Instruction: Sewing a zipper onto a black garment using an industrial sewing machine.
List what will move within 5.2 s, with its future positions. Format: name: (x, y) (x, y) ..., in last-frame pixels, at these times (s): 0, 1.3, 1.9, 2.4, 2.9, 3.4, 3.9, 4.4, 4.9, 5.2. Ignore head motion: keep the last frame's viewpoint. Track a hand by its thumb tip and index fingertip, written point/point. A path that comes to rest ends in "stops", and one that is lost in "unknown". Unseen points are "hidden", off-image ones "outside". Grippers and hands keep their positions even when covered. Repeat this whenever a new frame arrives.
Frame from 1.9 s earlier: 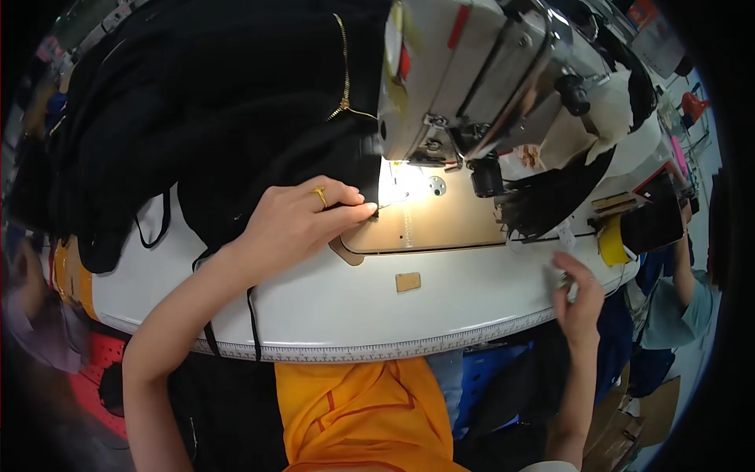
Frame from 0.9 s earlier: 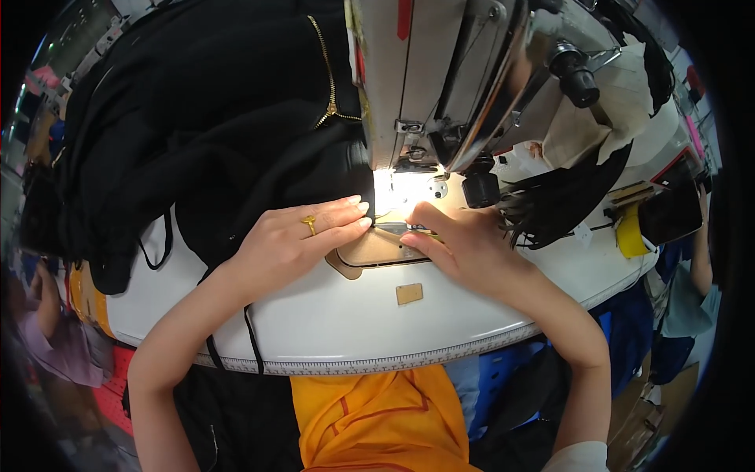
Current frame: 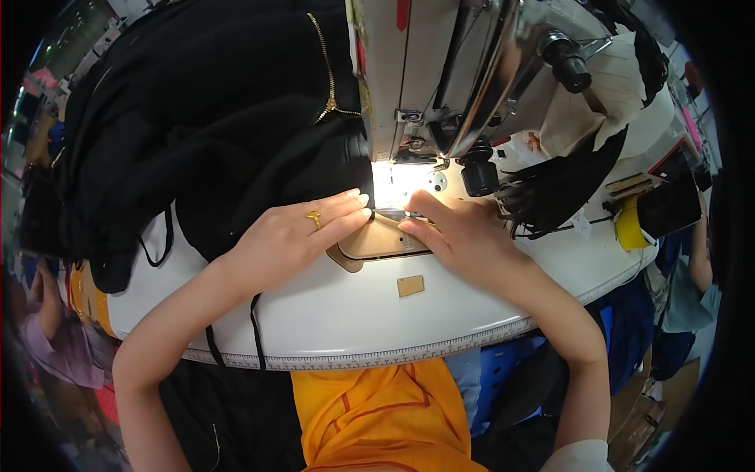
black garment with gold zipper: (283, 124) (289, 119) (290, 117) (274, 127) (274, 140) (300, 112) (304, 107) (297, 104) (295, 116) (294, 116)
dark blue thread snips: (408, 216) (445, 186) (480, 215) hidden hidden hidden hidden hidden hidden hidden
left hand: (335, 236)/(360, 214) (362, 218)/(368, 204) (359, 207)/(367, 201) (343, 179)/(347, 178) (346, 214)/(353, 178) (371, 182)/(382, 156) (370, 176)/(381, 154) (378, 213)/(373, 185) (387, 201)/(382, 191) (384, 208)/(380, 195)
right hand: (404, 230)/(419, 216) (436, 199)/(443, 180) (475, 223)/(483, 209) (553, 239)/(561, 222) (387, 276)/(365, 243) (413, 234)/(396, 206) (411, 230)/(394, 201) (412, 214)/(403, 195) (409, 205)/(407, 186) (407, 211)/(406, 195)

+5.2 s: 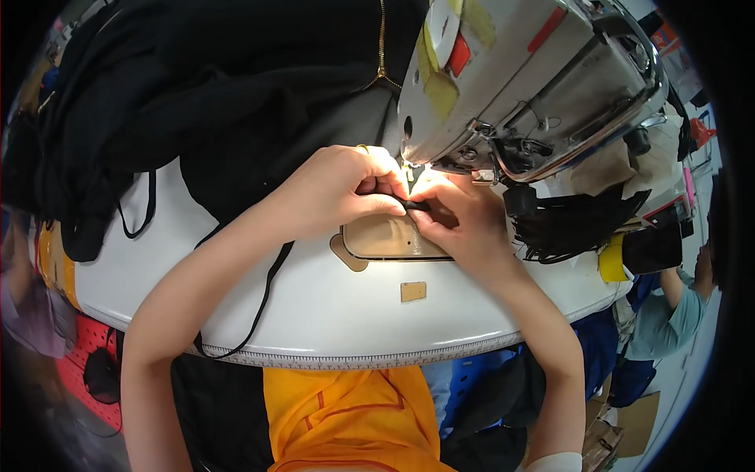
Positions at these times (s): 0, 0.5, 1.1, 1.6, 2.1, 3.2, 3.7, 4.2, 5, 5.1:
black garment with gold zipper: (316, 94) (319, 89) (321, 81) (319, 79) (293, 111) (260, 148) (267, 152) (250, 151) (256, 144) (243, 147)
left hand: (395, 207)/(392, 193) (365, 219)/(386, 204) (363, 186)/(386, 179) (366, 183)/(385, 179) (304, 232)/(325, 221) (313, 272)/(348, 241) (317, 257)/(356, 230) (160, 198)/(161, 142) (152, 214)/(124, 164) (151, 219)/(124, 153)
right hand: (414, 213)/(417, 197) (430, 233)/(413, 215) (435, 208)/(417, 189) (434, 203)/(420, 180) (420, 246)/(382, 231) (395, 290)/(376, 283) (400, 300)/(371, 284) (406, 289)/(380, 283) (436, 247)/(418, 238) (423, 258)/(394, 250)

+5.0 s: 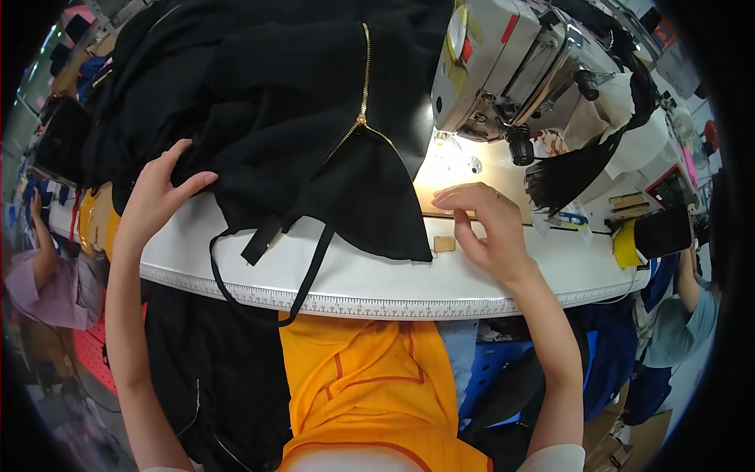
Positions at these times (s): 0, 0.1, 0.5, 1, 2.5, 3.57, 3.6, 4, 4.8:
black garment with gold zipper: (309, 127) (300, 128) (297, 130) (306, 131) (339, 92) (333, 103) (329, 105) (324, 118) (330, 114)
left hand: (214, 177)/(188, 136) (213, 180)/(193, 124) (207, 185)/(209, 147) (380, 246)/(408, 215) (417, 182)/(424, 159) (400, 161)/(402, 160) (396, 164)/(400, 163) (367, 218)/(389, 200) (364, 229)/(391, 209)
right hand: (460, 218)/(444, 205) (449, 226)/(424, 213) (423, 246)/(399, 236) (433, 271)/(415, 256) (468, 206)/(443, 189) (483, 176)/(462, 166) (484, 182)/(462, 171) (452, 218)/(415, 194) (454, 243)/(460, 240)

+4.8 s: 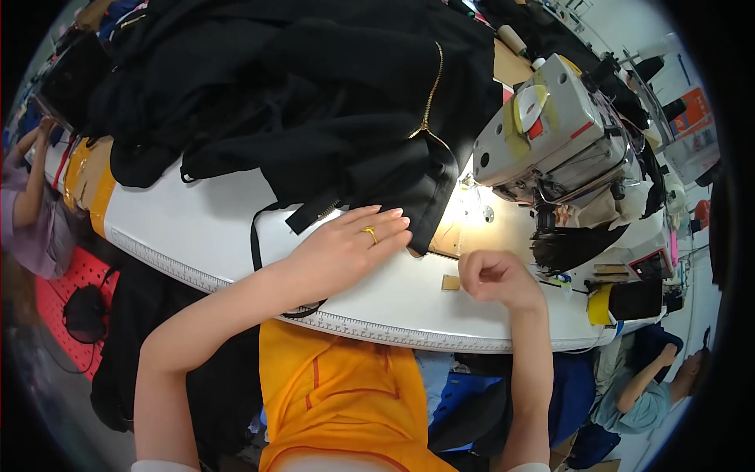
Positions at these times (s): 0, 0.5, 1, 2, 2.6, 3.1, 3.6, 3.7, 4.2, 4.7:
black garment with gold zipper: (368, 132) (361, 128) (354, 129) (348, 142) (345, 165) (324, 173) (321, 164) (315, 157) (314, 154) (309, 161)
left hand: (376, 251)/(407, 238) (379, 251)/(398, 234) (224, 196)/(242, 160) (361, 319)/(391, 285) (382, 329)/(360, 309) (381, 267)/(419, 240) (433, 212)/(427, 195) (423, 221)/(414, 205) (425, 233)/(432, 224) (421, 225)/(420, 216)
right hand: (464, 282)/(467, 280) (451, 243)/(454, 244) (425, 271)/(421, 232) (386, 180)/(377, 149) (416, 316)/(402, 289) (431, 304)/(427, 286) (435, 271)/(428, 244) (434, 271)/(426, 243) (452, 254)/(445, 238) (453, 255)/(446, 240)

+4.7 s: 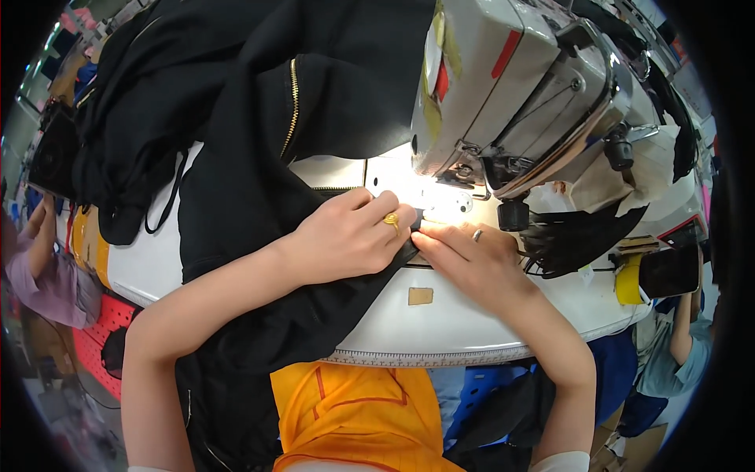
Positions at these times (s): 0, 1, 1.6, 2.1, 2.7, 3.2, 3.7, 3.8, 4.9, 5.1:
black garment with gold zipper: (250, 189) (254, 173) (257, 162) (271, 172) (355, 100) (316, 144) (312, 144) (299, 151) (290, 232) (294, 214)
left hand: (387, 229)/(383, 220) (387, 237)/(404, 217) (381, 218)/(395, 207) (396, 205)/(402, 192) (441, 162)/(442, 162) (443, 178)/(431, 160) (439, 176)/(427, 159) (445, 178)/(439, 157) (401, 407)/(408, 401) (358, 320)/(352, 298)
right hand: (437, 255)/(423, 240) (440, 252)/(428, 236) (440, 246)/(425, 224) (450, 220)/(434, 204) (474, 196)/(469, 179) (457, 206)/(459, 172) (445, 182)/(439, 158) (433, 206)/(428, 182) (446, 306)/(461, 253) (379, 352)/(362, 339)

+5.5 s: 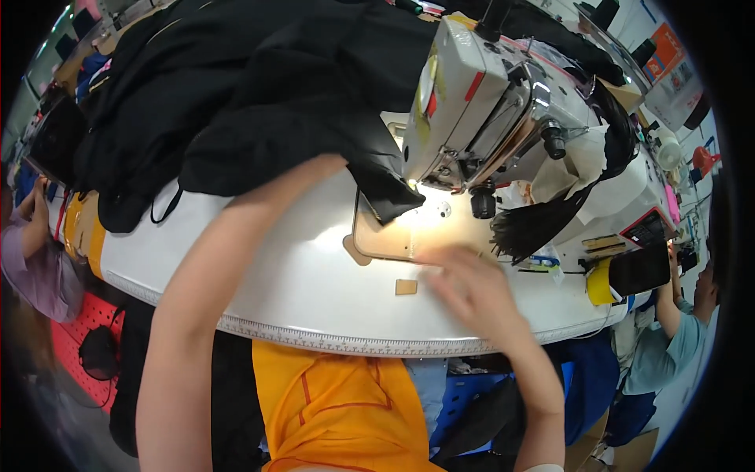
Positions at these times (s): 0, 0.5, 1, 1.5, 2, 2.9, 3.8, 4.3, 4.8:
black garment with gold zipper: (307, 106) (280, 124) (317, 93) (333, 110) (330, 131) (334, 129) (331, 121) stops
left hand: (346, 155)/(337, 129) (269, 134)/(253, 125) (383, 101)/(371, 86) (404, 168)/(386, 154) (374, 216)/(390, 199) (360, 209)/(385, 192) (383, 224)/(402, 215) (399, 224)/(409, 214) (405, 219)/(405, 210)
right hand: (434, 281)/(425, 257) (453, 225)/(452, 213) (482, 220)/(481, 201) (430, 261)/(408, 239) (432, 252)/(413, 227) (431, 239)/(416, 216) (409, 242)/(413, 226) (414, 241)/(419, 219) (419, 229)/(422, 215)

